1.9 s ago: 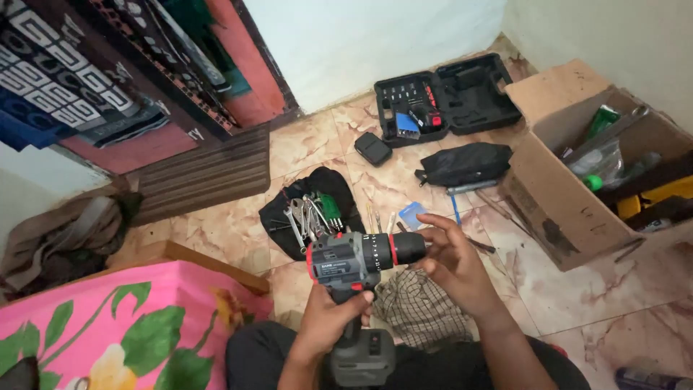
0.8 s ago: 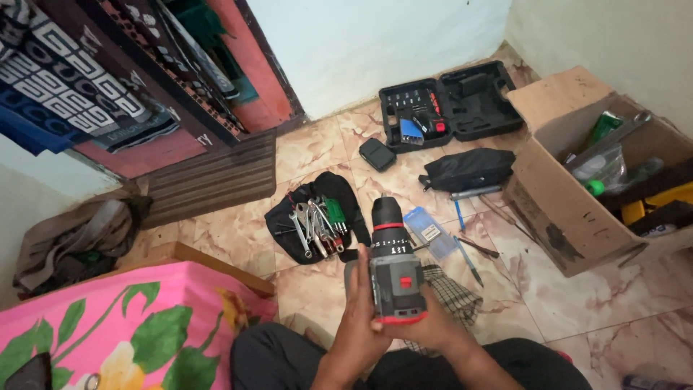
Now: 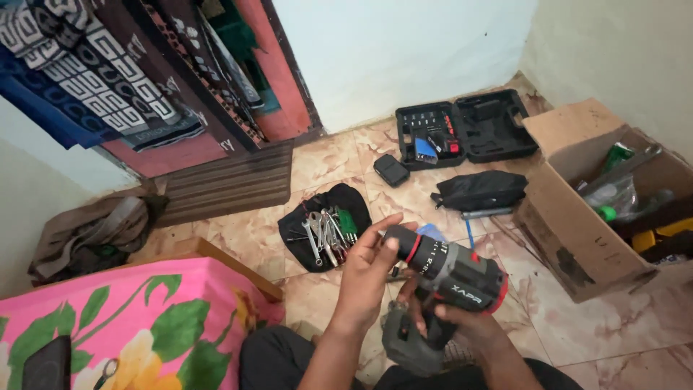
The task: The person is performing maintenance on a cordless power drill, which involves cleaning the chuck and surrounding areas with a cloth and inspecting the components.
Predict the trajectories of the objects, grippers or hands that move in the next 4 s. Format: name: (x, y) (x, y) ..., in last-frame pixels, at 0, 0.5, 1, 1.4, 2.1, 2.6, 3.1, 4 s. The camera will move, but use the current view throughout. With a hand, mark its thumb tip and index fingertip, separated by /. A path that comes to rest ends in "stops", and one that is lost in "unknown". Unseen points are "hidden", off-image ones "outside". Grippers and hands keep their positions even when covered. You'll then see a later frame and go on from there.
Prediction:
gray and red cordless drill: (448, 288) (452, 287) (451, 287) (447, 292) (433, 293) (428, 299) (424, 307) (438, 304)
left hand: (397, 240)/(401, 218) (431, 262)/(416, 236) (434, 249)/(431, 243) (416, 240)/(419, 243) (393, 237)/(393, 241) (391, 238)/(393, 247) (397, 242)/(409, 252) (387, 261)/(403, 232)
right hand: (437, 309)/(402, 295) (462, 307)/(418, 311) (456, 303)/(417, 315) (437, 313)/(410, 315) (410, 308)/(409, 313) (413, 315)/(425, 284) (433, 293)/(422, 289) (445, 275)/(441, 272)

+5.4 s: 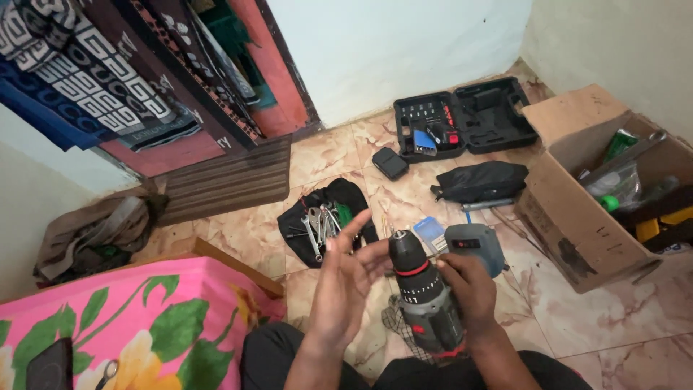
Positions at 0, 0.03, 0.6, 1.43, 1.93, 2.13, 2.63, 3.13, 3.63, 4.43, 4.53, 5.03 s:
gray and red cordless drill: (436, 292) (437, 293) (439, 293) (441, 306) (446, 304) (450, 309) (452, 312) (448, 299) (449, 304) (444, 305) (449, 310) (455, 300)
left hand: (330, 239)/(368, 214) (328, 239)/(365, 216) (310, 240)/(345, 225) (327, 245)/(356, 239) (426, 320)/(418, 281) (442, 344)/(429, 303) (444, 352)/(434, 300) (403, 296)/(396, 241) (370, 271)/(348, 223) (410, 311)/(382, 229) (387, 281)/(365, 231) (404, 296)/(380, 237)
right hand: (441, 268)/(437, 261) (444, 264)/(436, 261) (447, 263)/(442, 267) (454, 279)/(449, 275) (437, 286)/(459, 269) (436, 275)/(457, 270) (439, 276)/(455, 272) (442, 280)/(456, 266) (437, 276)/(450, 266) (433, 285)/(447, 272) (439, 281)/(451, 274) (454, 276)/(458, 265)

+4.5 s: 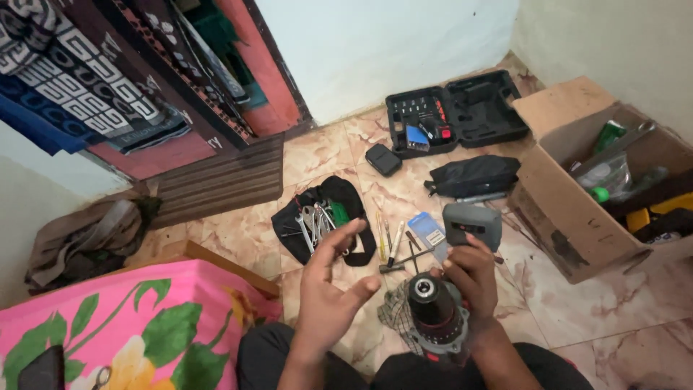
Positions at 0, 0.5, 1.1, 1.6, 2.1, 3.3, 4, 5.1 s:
gray and red cordless drill: (444, 300) (450, 290) (448, 298) (441, 296) (438, 276) stops
left hand: (381, 273)/(358, 224) (398, 288)/(373, 229) (437, 332)/(415, 235) (436, 331)/(412, 235) (432, 268)/(412, 224) (429, 263)/(402, 209) (414, 270)/(404, 213) (428, 268)/(411, 228)
right hand: (434, 272)/(446, 264) (449, 267)/(453, 255) (440, 275)/(448, 266) (439, 274)/(444, 264) (438, 252)/(436, 239) (440, 253)/(440, 248) (441, 249)/(440, 259) (438, 253)/(439, 242)

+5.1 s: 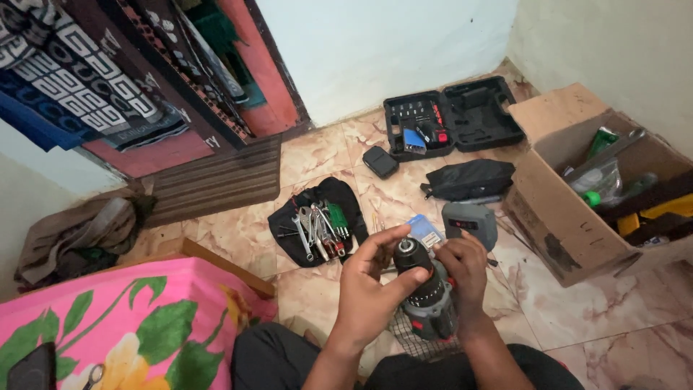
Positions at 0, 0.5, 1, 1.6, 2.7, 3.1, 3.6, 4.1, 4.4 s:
gray and red cordless drill: (433, 284) (433, 288) (428, 283) (421, 292) (435, 246) (399, 241) (357, 246) (342, 239) (340, 241)
checkered cloth: (418, 337) (418, 337) (418, 337) (418, 337) (418, 337) (418, 337) (418, 337) (350, 274) (327, 233)
left hand: (424, 270)/(408, 231) (419, 276)/(419, 242) (437, 283)/(427, 242) (424, 266)/(419, 259) (440, 310)/(419, 239) (423, 261)/(413, 246) (357, 243)/(361, 233) (340, 233)/(357, 230) (334, 236)/(344, 229)
right hand: (434, 257)/(435, 246) (433, 264)/(437, 252) (430, 260)/(435, 268) (423, 269)/(424, 264) (409, 269)/(412, 260) (389, 276)/(417, 233) (411, 284)/(412, 267) (428, 303)/(437, 290) (410, 280)/(419, 260)

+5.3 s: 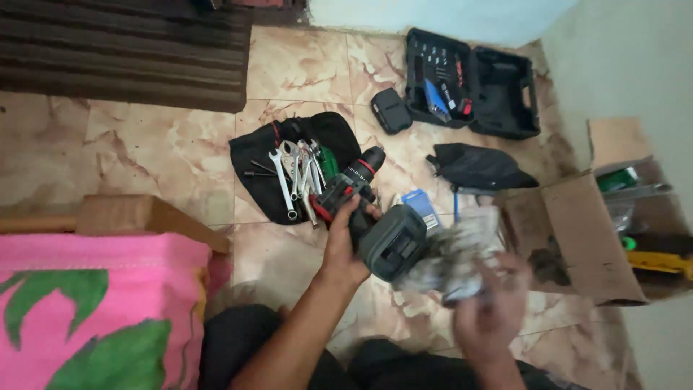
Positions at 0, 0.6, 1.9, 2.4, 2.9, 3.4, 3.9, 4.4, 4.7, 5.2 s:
gray and red cordless drill: (360, 209) (363, 206) (345, 203) (344, 204) (344, 204) (340, 205) (349, 209) stops
checkered cloth: (452, 260) (404, 268) (399, 296) (396, 322) (387, 314) (382, 315) (400, 293) (394, 296) (391, 298) (405, 282)
left hand: (360, 197)/(371, 194) (363, 198)/(385, 193) (340, 195)/(347, 206) (345, 205)/(355, 202) (343, 205)/(357, 193) (343, 205)/(350, 219) (340, 205)/(365, 196) (340, 205)/(366, 195) (343, 205)/(362, 199) (336, 205)/(358, 197)
right hand: (477, 300)/(476, 260) (427, 292)/(411, 265) (440, 300)/(422, 272) (408, 263)/(425, 286) (404, 266)/(408, 281) (401, 265)/(394, 265) (382, 294)/(395, 257) (385, 283)/(396, 253) (385, 287)/(387, 242) (402, 299)/(405, 277)

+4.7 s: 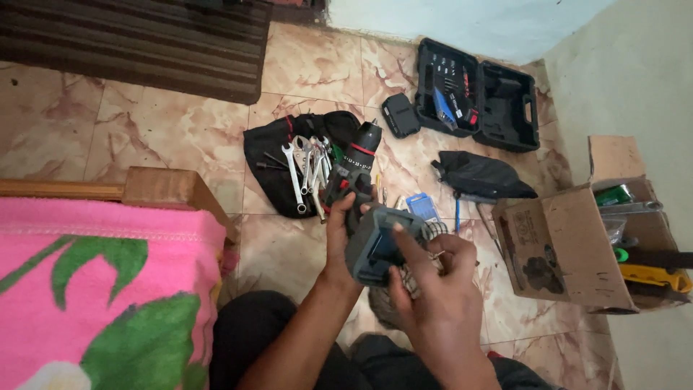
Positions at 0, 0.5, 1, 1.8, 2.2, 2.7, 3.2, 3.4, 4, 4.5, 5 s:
gray and red cordless drill: (361, 202) (357, 201) (361, 198) (356, 194) (355, 195) (360, 191) (362, 189) (362, 191) (356, 186) (365, 192) (376, 201)
checkered cloth: (398, 287) (411, 272) (375, 317) (403, 266) (403, 300) (449, 258) (423, 285) (417, 276) (422, 281) (399, 286) (438, 273)
left hand: (355, 195)/(373, 191) (348, 196)/(370, 189) (352, 201)/(376, 192) (346, 194)/(365, 186) (352, 202)/(365, 198) (363, 202)/(374, 202) (370, 202)/(384, 182) (377, 204)/(376, 200) (381, 199)/(381, 207) (390, 208)/(393, 225) (385, 205)/(394, 213)
right hand: (395, 275)/(401, 231) (412, 286)/(416, 265) (392, 318)/(377, 284) (404, 275)/(420, 246) (428, 256)/(445, 257) (478, 252)/(494, 242) (453, 249)/(449, 243) (420, 264)/(424, 247) (453, 251)/(463, 234) (414, 281)/(406, 260) (444, 274)/(434, 261)

